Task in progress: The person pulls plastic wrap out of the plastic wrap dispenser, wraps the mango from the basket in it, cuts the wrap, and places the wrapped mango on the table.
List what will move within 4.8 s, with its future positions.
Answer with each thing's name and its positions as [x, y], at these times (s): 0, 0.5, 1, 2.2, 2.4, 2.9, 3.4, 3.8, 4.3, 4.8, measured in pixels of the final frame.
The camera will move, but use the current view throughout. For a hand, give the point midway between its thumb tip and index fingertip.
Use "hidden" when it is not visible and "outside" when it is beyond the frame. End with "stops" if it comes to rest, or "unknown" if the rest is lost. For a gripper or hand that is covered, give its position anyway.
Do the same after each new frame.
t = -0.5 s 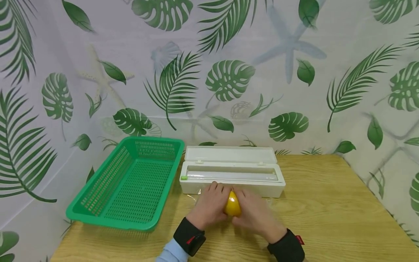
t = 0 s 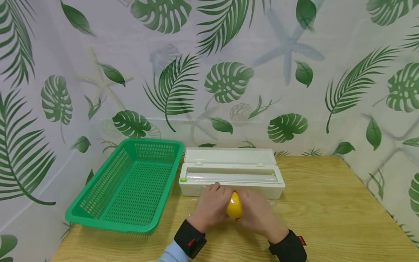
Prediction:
yellow mango in plastic wrap: [234, 205] [237, 200] [235, 198] [228, 197] [227, 197] [227, 203] [229, 216] [232, 207] [233, 195] [231, 202]
left hand: [236, 195] [237, 186] [237, 181] [237, 177] [237, 180] [238, 188] [238, 196] [238, 183] [241, 176] [245, 186]
right hand: [239, 201] [240, 199] [240, 195] [232, 192] [230, 194] [228, 201] [228, 217] [229, 202] [242, 184] [232, 200]

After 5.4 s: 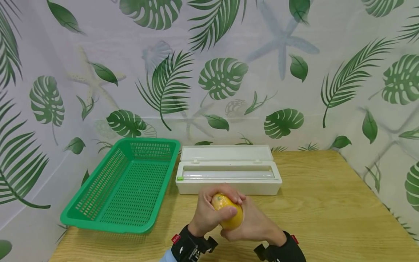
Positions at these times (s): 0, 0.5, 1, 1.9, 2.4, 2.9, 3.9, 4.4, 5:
yellow mango in plastic wrap: [228, 211] [228, 220] [229, 203] [232, 199] [234, 193] [232, 190] [235, 198] [236, 197] [228, 195]
left hand: [240, 198] [238, 209] [232, 171] [236, 175] [242, 178] [233, 177] [238, 196] stops
right hand: [226, 213] [230, 224] [227, 208] [233, 197] [241, 189] [243, 185] [241, 191] [240, 197] [250, 178]

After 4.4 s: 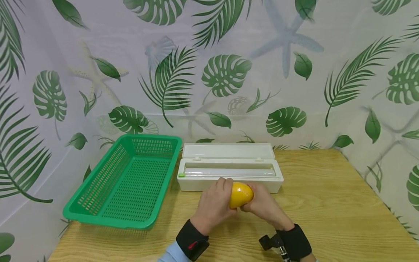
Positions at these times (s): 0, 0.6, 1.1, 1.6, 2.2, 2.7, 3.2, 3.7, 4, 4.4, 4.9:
yellow mango in plastic wrap: [237, 195] [230, 193] [232, 197] [233, 204] [236, 207] [239, 206] [237, 207] [236, 203] [235, 206] [233, 211] [233, 209]
left hand: [239, 191] [240, 193] [242, 189] [245, 195] [244, 210] [241, 200] [238, 202] [236, 199] [234, 203] [232, 208] [232, 206]
right hand: [241, 195] [252, 176] [246, 182] [240, 183] [241, 197] [241, 197] [242, 198] [241, 197] [241, 201] stops

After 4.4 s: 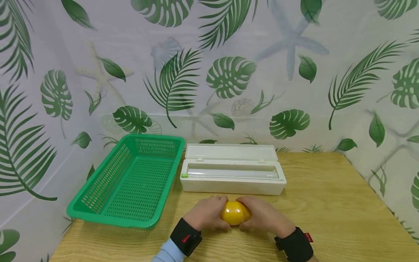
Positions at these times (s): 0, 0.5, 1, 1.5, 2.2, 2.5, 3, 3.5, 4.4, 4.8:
yellow mango in plastic wrap: [235, 213] [236, 211] [236, 211] [236, 211] [236, 211] [235, 211] [236, 211] [236, 211] [235, 205] [231, 196]
left hand: [234, 209] [235, 207] [234, 207] [235, 206] [234, 206] [234, 207] [234, 208] [233, 208] [234, 204] [236, 199]
right hand: [242, 206] [243, 204] [241, 202] [244, 202] [245, 204] [244, 205] [248, 204] [247, 207] [247, 199] [246, 183]

